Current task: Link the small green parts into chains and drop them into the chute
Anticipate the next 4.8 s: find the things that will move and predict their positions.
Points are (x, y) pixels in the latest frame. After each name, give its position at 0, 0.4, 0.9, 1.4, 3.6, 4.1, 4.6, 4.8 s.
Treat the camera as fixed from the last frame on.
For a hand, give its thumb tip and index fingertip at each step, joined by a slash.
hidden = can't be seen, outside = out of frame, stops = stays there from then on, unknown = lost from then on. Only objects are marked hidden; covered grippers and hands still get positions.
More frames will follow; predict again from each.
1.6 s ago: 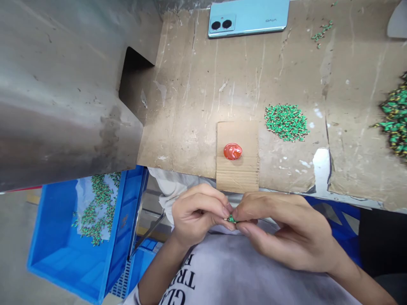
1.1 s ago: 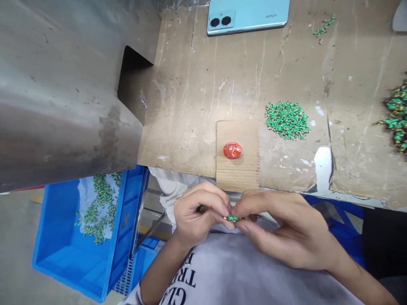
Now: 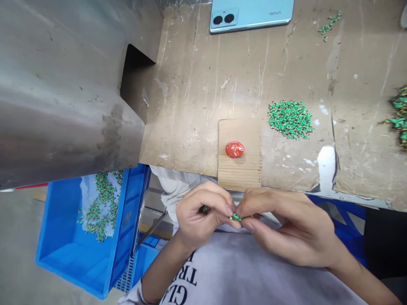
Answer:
green and gold linked piece: (237, 217) (237, 218) (238, 223) (244, 214) (242, 221) (248, 226) (243, 221) (245, 222)
green and gold linked piece: (205, 208) hidden hidden hidden (210, 218) stops
left hand: (249, 227)/(231, 219) (245, 218)/(231, 220) (236, 211)/(234, 223) (250, 221)/(243, 212) (243, 220)/(239, 217) (247, 226)/(252, 222) (242, 217)/(242, 219) (243, 223)/(247, 218)
right hand: (244, 217)/(237, 223) (242, 219)/(237, 225) (245, 218)/(237, 229) (252, 217)/(242, 230) (255, 232)/(245, 251) (253, 232)/(244, 238) unknown

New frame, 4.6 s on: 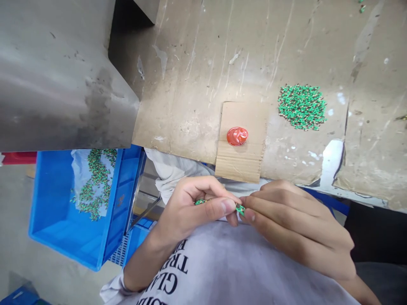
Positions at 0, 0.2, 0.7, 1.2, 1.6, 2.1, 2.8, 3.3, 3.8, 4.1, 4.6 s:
green and gold linked piece: (240, 209) (242, 210) (247, 210) (241, 210) (237, 211) (238, 208) (239, 211) (238, 210) (239, 212) (237, 214) (236, 221)
left hand: (239, 205)/(239, 207) (240, 211)/(245, 207) (260, 229)/(244, 213) (258, 228)/(221, 219) (256, 226)/(207, 217) (250, 218)/(206, 216) (253, 234)/(204, 216) (242, 220)/(204, 209) (236, 209)/(202, 215) (233, 210)/(195, 223) (237, 225)/(211, 237)

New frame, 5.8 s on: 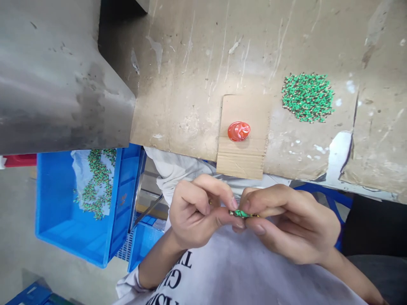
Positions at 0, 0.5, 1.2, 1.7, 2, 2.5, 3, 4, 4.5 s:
green and gold linked piece: (241, 213) (238, 212) (231, 201) (236, 203) (237, 202) (240, 202) (241, 206) (240, 205) (241, 209)
left hand: (245, 219)/(203, 217) (240, 216)/(203, 207) (229, 207)/(225, 190) (235, 211)/(238, 196) (237, 210)/(238, 195) (247, 217)/(239, 195) (254, 226)/(221, 208) (242, 205)/(198, 212) (252, 218)/(202, 211)

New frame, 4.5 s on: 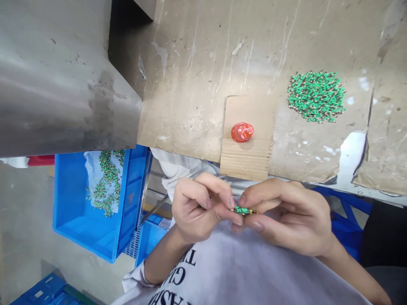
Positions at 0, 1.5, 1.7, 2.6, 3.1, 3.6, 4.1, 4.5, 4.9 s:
green and gold linked piece: hidden (198, 209) (197, 208) (212, 164) (212, 161) (218, 174) hidden hidden hidden
small green part: hidden hidden hidden hidden hidden (336, 115) (253, 173) (241, 176) (238, 173)
left hand: (253, 220)/(203, 211) (247, 217)/(204, 216) (246, 222)/(205, 216) (222, 165)/(209, 165) (212, 158)/(213, 146) (215, 158)/(233, 168) (244, 175)/(257, 181) (240, 177)/(241, 182) (234, 173)/(236, 184)
right hand: (238, 222)/(241, 212) (248, 222)/(242, 214) (244, 223)/(242, 213) outside (354, 100)/(343, 105) (346, 115)/(346, 119) (260, 174)/(249, 177) (246, 180)/(238, 181) (243, 176)/(237, 177)

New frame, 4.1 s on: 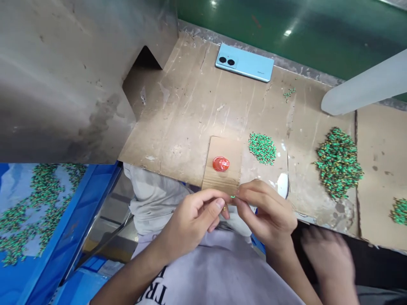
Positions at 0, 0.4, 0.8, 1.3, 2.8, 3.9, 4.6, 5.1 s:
green and gold linked piece: hidden hidden hidden (205, 195) (201, 183) (222, 200) (213, 195) (226, 205)
small green part: (233, 197) (223, 199) (221, 197) (223, 192) (232, 164) (226, 198) (239, 189) (239, 199)
left hand: (227, 198)/(234, 204) (223, 200)/(222, 204) (218, 197)/(218, 206) (220, 191)/(220, 200) (207, 181)/(203, 183) (223, 204)/(226, 195) (212, 197)/(217, 193) (227, 208)/(229, 201)
right hand: (236, 198)/(231, 199) (226, 203)/(221, 203) (224, 200)/(220, 200) (228, 190)/(224, 191) (234, 167)/(233, 171) (228, 197)/(227, 202) (243, 189)/(242, 191) (242, 201)/(242, 203)

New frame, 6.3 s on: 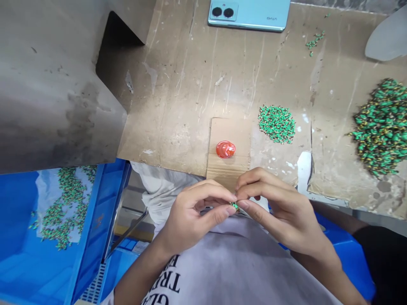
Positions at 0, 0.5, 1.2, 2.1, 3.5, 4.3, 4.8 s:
green and gold linked piece: (235, 207) (237, 211) (243, 216) (243, 215) (239, 230) (240, 233) (238, 229)
small green part: (236, 204) (239, 209) (244, 213) (243, 212) (238, 228) (239, 231) (235, 228)
left hand: (238, 210)/(241, 204) (243, 215)/(241, 209) (251, 219)/(247, 213) (242, 219)/(242, 209) (247, 240)/(237, 232) (238, 234)/(235, 236) (231, 226)/(235, 232)
right hand: (239, 202)/(237, 208) (242, 204)/(240, 212) (248, 208)/(243, 217) (249, 211)/(243, 218) (246, 237)/(241, 240) (242, 237)/(240, 241) (239, 230)/(234, 238)

